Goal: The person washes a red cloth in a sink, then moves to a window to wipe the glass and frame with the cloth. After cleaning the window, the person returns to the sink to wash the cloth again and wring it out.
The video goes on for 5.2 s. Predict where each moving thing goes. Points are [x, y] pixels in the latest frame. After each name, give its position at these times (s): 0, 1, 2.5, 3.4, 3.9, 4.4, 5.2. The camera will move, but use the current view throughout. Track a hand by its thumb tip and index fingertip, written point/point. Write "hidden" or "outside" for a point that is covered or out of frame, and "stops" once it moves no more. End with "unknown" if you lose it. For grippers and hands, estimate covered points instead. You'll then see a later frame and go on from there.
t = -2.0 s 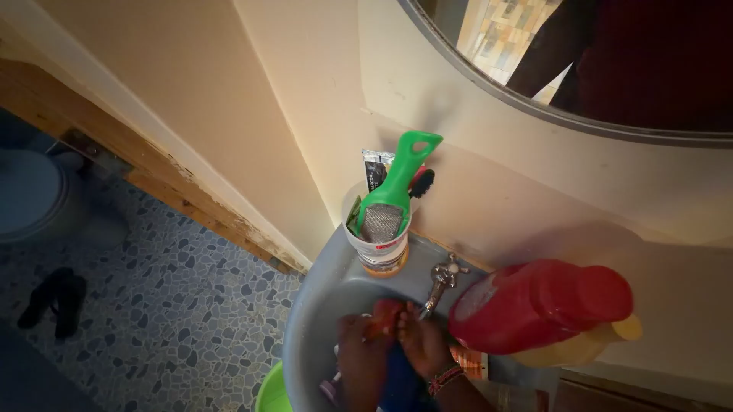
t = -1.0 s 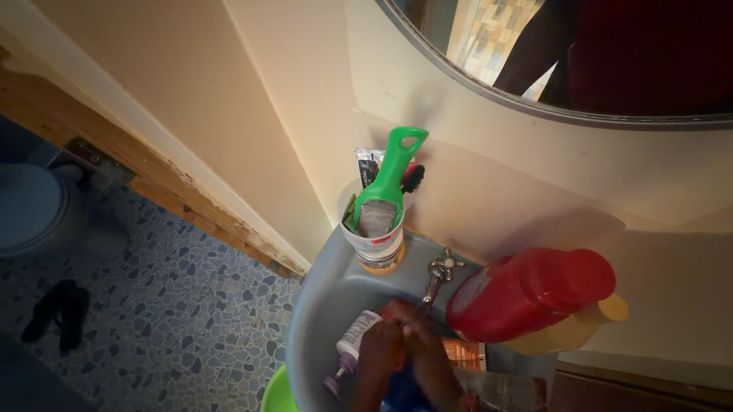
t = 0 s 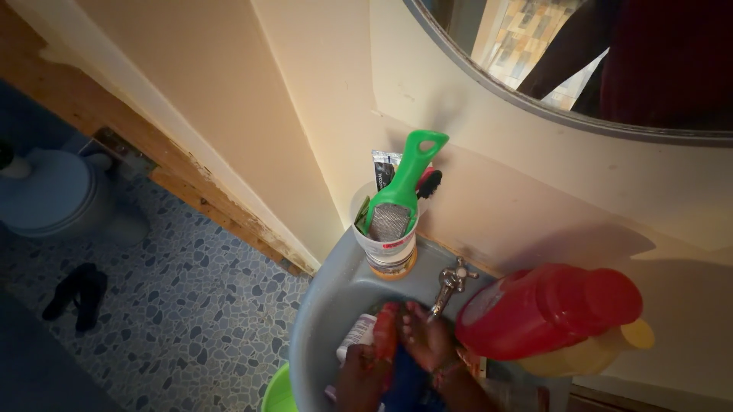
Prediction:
red cloth: [386, 332] [408, 368] [385, 403] [410, 341] [418, 337] [405, 322] [414, 334]
left hand: [387, 359]/[373, 358] [418, 374]/[411, 341] [360, 371]/[393, 368] [387, 336]/[399, 337] [383, 340]/[396, 333] [375, 341]/[385, 337] [383, 348]/[393, 345]
right hand: [421, 308]/[412, 308] [405, 390]/[415, 349] [421, 380]/[396, 359] [429, 355]/[406, 345] [437, 338]/[431, 326] [417, 321]/[411, 331] [422, 345]/[422, 334]

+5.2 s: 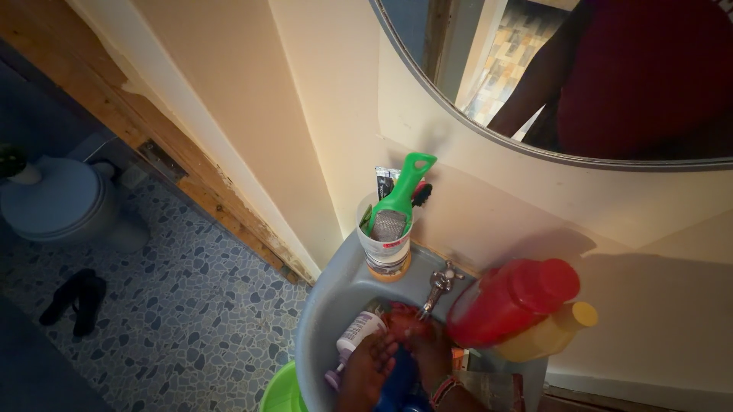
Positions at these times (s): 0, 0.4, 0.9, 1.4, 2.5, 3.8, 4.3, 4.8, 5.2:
red cloth: [403, 323] [397, 322] [395, 325] [390, 353] [370, 341] [374, 367] [383, 387] [363, 352] [388, 376]
left hand: [375, 334]/[385, 333] [371, 336]/[379, 333] [373, 335]/[383, 335] [378, 336]/[396, 332] [351, 329]/[369, 324] [337, 335]/[359, 331] [357, 334]/[376, 337] [307, 339]/[341, 332] [348, 350]/[370, 342]
right hand: [410, 331]/[410, 323] [411, 323]/[408, 331] [403, 334]/[405, 322] [404, 340]/[401, 323] [429, 273]/[434, 270] [382, 395]/[377, 325] outside/[352, 379] outside outside/[374, 408]

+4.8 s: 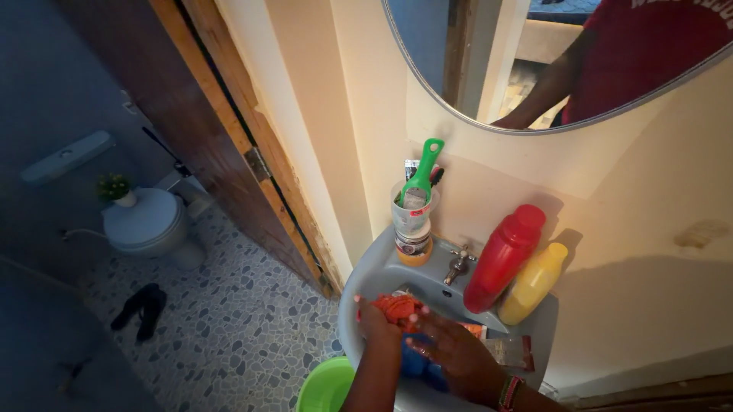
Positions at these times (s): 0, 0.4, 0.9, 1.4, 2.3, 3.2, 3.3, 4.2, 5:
red cloth: [399, 311] [419, 313] [438, 296] [449, 295] [415, 324] [193, 379] [145, 399] outside outside
left hand: [355, 298]/[381, 296] [387, 305]/[404, 302] [400, 272]/[414, 275] [445, 260]/[443, 267] [369, 285]/[380, 295] outside/[111, 397] outside outside outside
right hand: [434, 357]/[412, 336] [429, 326]/[410, 314] [434, 321]/[434, 281] [441, 317]/[436, 308] [451, 334]/[420, 306] [228, 351]/[210, 361] [173, 363]/[158, 372] outside outside

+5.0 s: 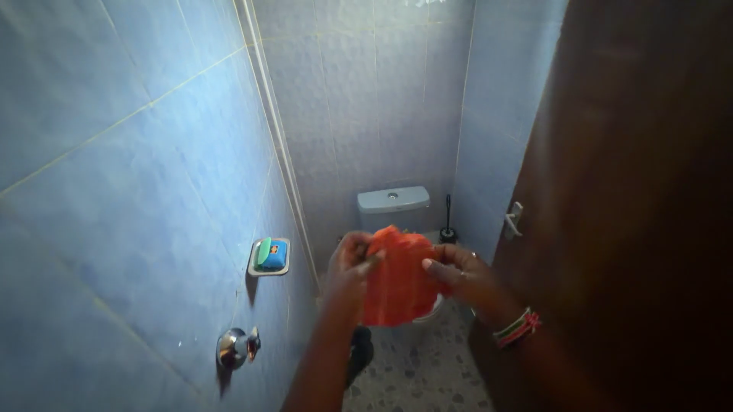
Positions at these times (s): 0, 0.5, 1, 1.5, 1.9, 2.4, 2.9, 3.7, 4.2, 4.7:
red cloth: [400, 276] [433, 184] [440, 137] [475, 63] [516, 20] outside outside outside outside outside
left hand: [382, 251]/[374, 240] [397, 167]/[396, 152] [437, 116]/[435, 115] [482, 41]/[493, 47] [485, 7]/[489, 1] outside outside outside outside outside
right hand: [429, 260]/[421, 258] [440, 161]/[436, 146] [450, 103]/[449, 85] [458, 89]/[478, 55] [515, 14]/outside outside outside outside outside outside

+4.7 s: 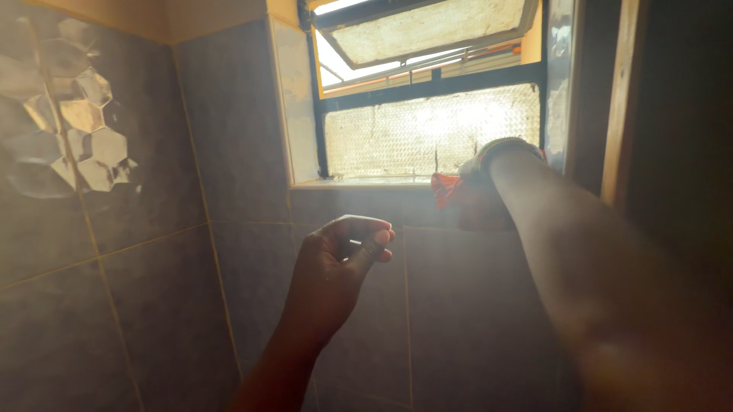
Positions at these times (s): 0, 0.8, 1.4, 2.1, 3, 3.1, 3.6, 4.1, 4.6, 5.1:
red cloth: [464, 197] [471, 205] [418, 203] [385, 189] [362, 61] [363, 76] [372, 152] [385, 181] [424, 189] [490, 139]
left hand: [388, 232]/[389, 230] [365, 241]/[367, 239] [365, 247]/[365, 247] [351, 245]/[355, 243] [328, 218]/[329, 224] [327, 214]/[327, 218] [348, 212]/[348, 214] [359, 226]/[360, 226] [367, 233]/[368, 233] [392, 244]/[388, 246]
right hand: [452, 252]/[425, 191] [452, 255]/[447, 201] [413, 231]/[383, 177] [348, 187]/[376, 143] [328, 63]/outside [329, 66]/[385, 19] [338, 153]/[390, 101] [369, 208]/[386, 157] [419, 207]/[413, 180] [483, 174]/[460, 131]

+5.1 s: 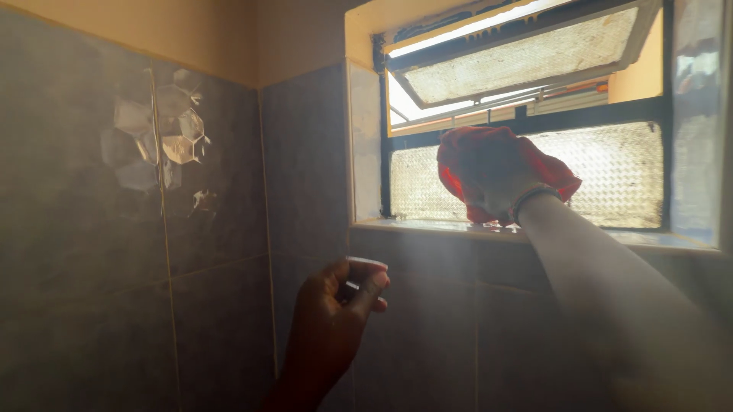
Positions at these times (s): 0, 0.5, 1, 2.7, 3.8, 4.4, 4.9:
red cloth: [493, 171] [444, 152] [418, 192] [581, 44] [520, 197] [458, 212] [398, 207]
left hand: [385, 270]/[383, 271] [362, 275]/[363, 279] [373, 271]/[372, 272] [371, 272]/[369, 272] [361, 261]/[360, 263] [364, 261]/[368, 263] [345, 280]/[350, 282]
right hand: [484, 204]/[463, 161] [404, 137]/[395, 141] [415, 243]/[405, 213] [594, 37]/[581, 9] [506, 139]/[511, 127] [450, 204]/[457, 206] [371, 212]/[365, 196]

